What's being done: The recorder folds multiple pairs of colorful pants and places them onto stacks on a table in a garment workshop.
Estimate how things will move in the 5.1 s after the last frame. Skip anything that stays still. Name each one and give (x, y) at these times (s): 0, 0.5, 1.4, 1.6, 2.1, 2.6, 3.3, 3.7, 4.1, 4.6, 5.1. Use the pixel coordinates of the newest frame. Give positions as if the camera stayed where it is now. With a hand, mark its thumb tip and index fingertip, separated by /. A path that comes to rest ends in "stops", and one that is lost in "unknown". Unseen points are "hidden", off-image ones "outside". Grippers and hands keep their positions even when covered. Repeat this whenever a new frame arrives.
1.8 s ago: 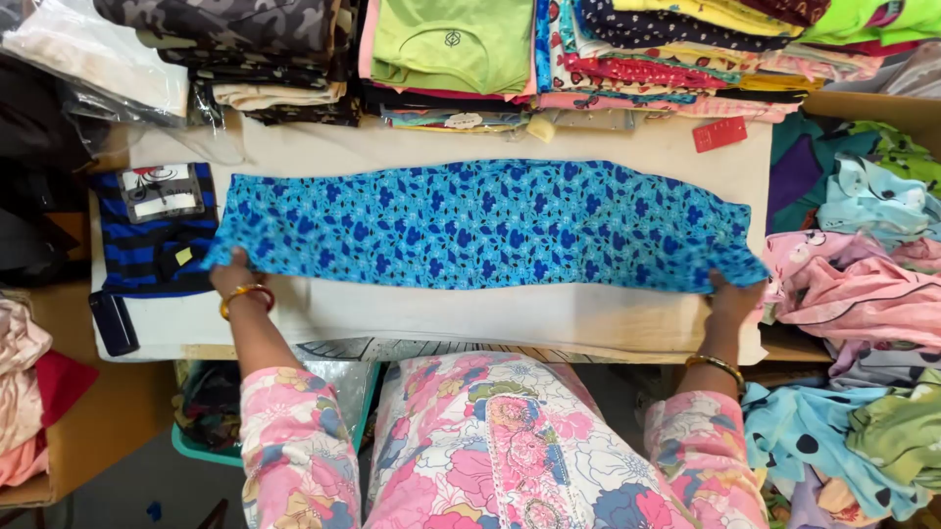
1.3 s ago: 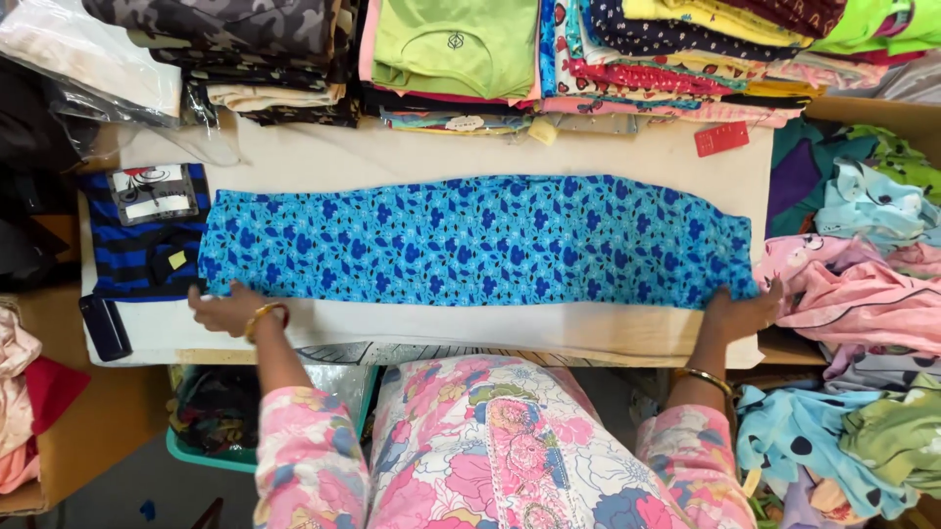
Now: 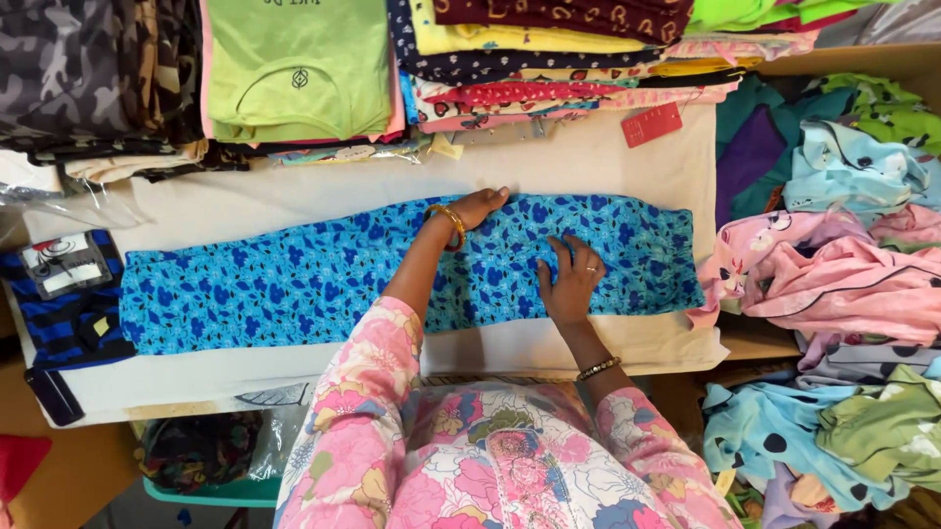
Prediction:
blue floral pants: (400, 272) (409, 261) (468, 274) (421, 265) (406, 271) (413, 271) (379, 263) (340, 278) (350, 273) (344, 260) (388, 260)
left hand: (509, 192)/(497, 210) (521, 173)/(527, 174) (464, 267)/(471, 236) (364, 221)/(363, 210) (381, 214)/(373, 212) (337, 238)/(327, 230) (167, 284)/(162, 266) (163, 274)/(148, 267) (150, 273)/(133, 270) (194, 340)/(162, 354) (200, 310)/(196, 306)
right hand: (540, 261)/(550, 239) (542, 258)/(554, 234) (606, 265)/(623, 245) (604, 260)/(621, 240) (478, 227)/(472, 201) (448, 253)/(456, 211) (350, 317)/(339, 287) (347, 243)/(340, 222) (369, 217)/(367, 212) (362, 296)/(361, 276) (384, 301)/(379, 279)

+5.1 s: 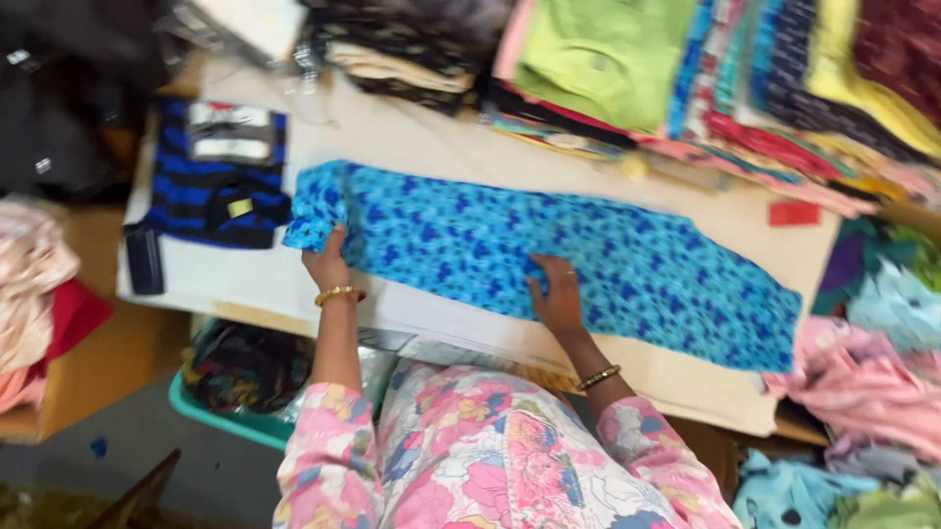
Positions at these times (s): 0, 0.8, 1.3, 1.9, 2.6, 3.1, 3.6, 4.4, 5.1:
blue floral pants: (551, 242) (638, 254) (641, 247) (634, 252) (652, 268) (675, 278) stops
left hand: (343, 228)/(330, 223) (545, 319)/(551, 306) (484, 286)/(493, 266) (453, 280)/(453, 255) (535, 288)/(523, 261) (576, 294)/(568, 263) (598, 275)/(601, 238) (620, 251)/(616, 215) (604, 239)/(595, 203)
right hand: (532, 278)/(538, 256) (600, 265)/(595, 263) (604, 271)/(607, 266) (610, 276)/(624, 262) (668, 274)/(674, 269) (756, 308)/(790, 299) (697, 293)/(727, 267) (689, 286)/(718, 258) (732, 297)/(760, 275)

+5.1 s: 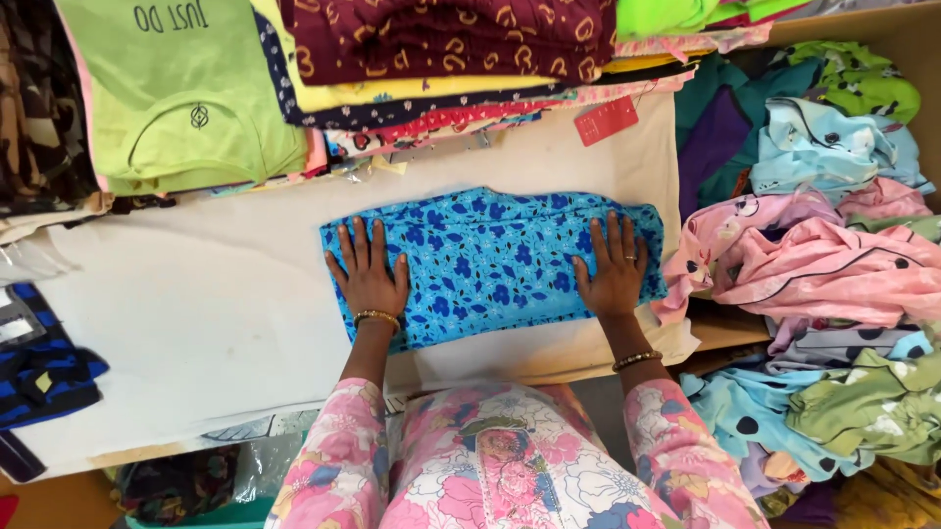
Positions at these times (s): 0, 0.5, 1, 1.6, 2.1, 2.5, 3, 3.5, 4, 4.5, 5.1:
blue floral pants: (493, 264) (502, 261) (521, 270) (566, 261) (583, 247) (583, 282) (476, 252) (455, 278) (437, 299) (440, 298) (451, 303)
left hand: (402, 254)/(376, 220) (394, 265)/(359, 231) (426, 294)/(411, 263) (544, 354)/(559, 328) (519, 363)/(528, 347) (483, 320)/(491, 308) (382, 298)/(406, 273) (406, 319)/(371, 267) (525, 379)/(539, 358) (521, 390)/(535, 356) (444, 301)/(441, 266)
right hand: (575, 254)/(595, 220) (585, 269)/(603, 234) (545, 322)/(551, 295) (615, 265)/(620, 257) (628, 265)/(637, 248) (611, 303)/(635, 277) (468, 367)/(465, 334) (525, 294)/(543, 263) (519, 251)/(521, 228) (498, 233)/(503, 223) (472, 304)/(478, 264)

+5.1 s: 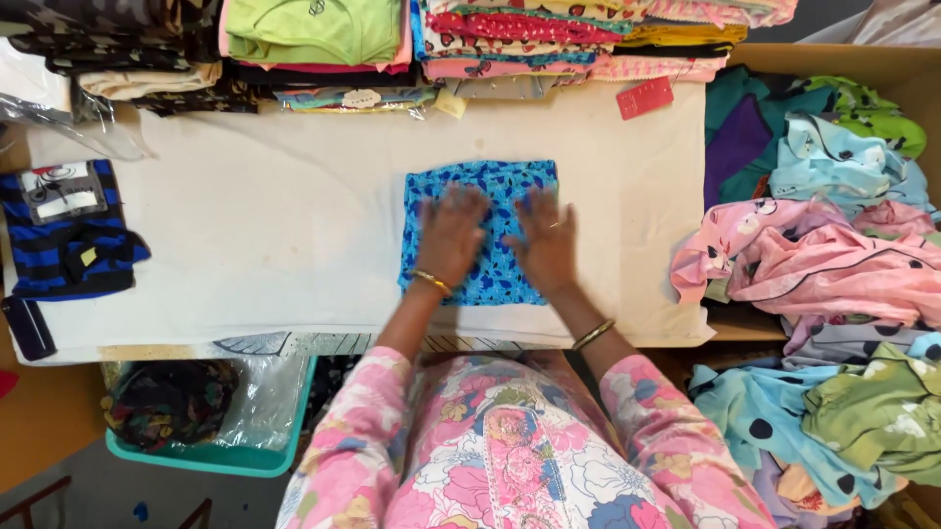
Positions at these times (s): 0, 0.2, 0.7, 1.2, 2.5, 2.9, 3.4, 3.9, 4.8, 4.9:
blue floral pants: (488, 235) (479, 232) (485, 219) (510, 228) (524, 221) (531, 216) (527, 217) (525, 214) (538, 178) (581, 75)
left hand: (482, 232)/(485, 198) (503, 233)/(508, 197) (548, 250)/(571, 215) (469, 201)/(465, 160) (517, 211)/(527, 170) (517, 237)/(514, 199) (480, 225)/(453, 203) (499, 238)/(484, 216) (474, 242)/(462, 148) (490, 179)/(465, 36)
right hand: (507, 239)/(519, 200) (472, 274)/(479, 238) (530, 270)/(554, 237) (540, 275)/(568, 246) (525, 216)/(535, 178) (536, 255)/(555, 218) (571, 258)/(607, 226) (556, 245)/(560, 228) (600, 245)/(610, 176) (659, 175)/(688, 91)

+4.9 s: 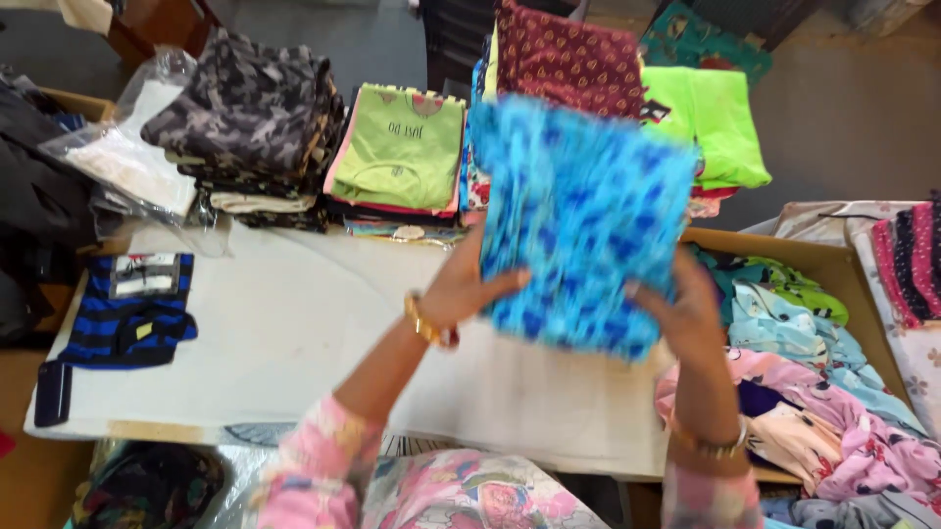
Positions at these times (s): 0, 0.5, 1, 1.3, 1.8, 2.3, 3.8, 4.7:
blue floral pants: (578, 228) (559, 85) stops
left hand: (528, 277)/(517, 203) (519, 113)/(495, 73) (602, 33)/outside (581, 80)/(565, 32) (582, 81)/(555, 36) (500, 230)/(501, 204) (76, 399)/(67, 384) outside
right hand: (628, 291)/(637, 243) (614, 128)/(645, 100) (595, 38)/outside (573, 102)/(585, 59) (570, 97)/(594, 48) (603, 302)/(630, 280) (534, 363)/(549, 327) (470, 371)/(474, 332)

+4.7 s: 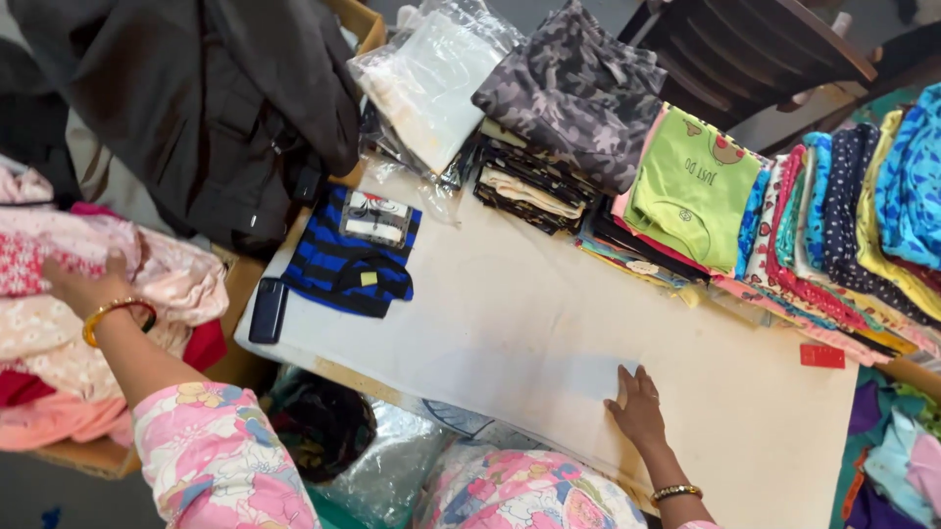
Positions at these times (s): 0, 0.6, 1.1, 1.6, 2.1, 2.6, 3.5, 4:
pale pink polka-dot pants: (66, 331) (89, 318) (195, 335) (396, 366) (938, 451) (627, 330) (641, 359) (607, 367)
left hand: (114, 258)/(56, 251) (139, 243)/(100, 259) unknown
right hand: (606, 402)/(623, 365) (592, 416)/(611, 380) (587, 412)/(608, 377) (589, 406)/(607, 372) (614, 422)/(634, 386) (650, 443)/(658, 425) (776, 448)/(787, 429) (808, 476)/(814, 467)

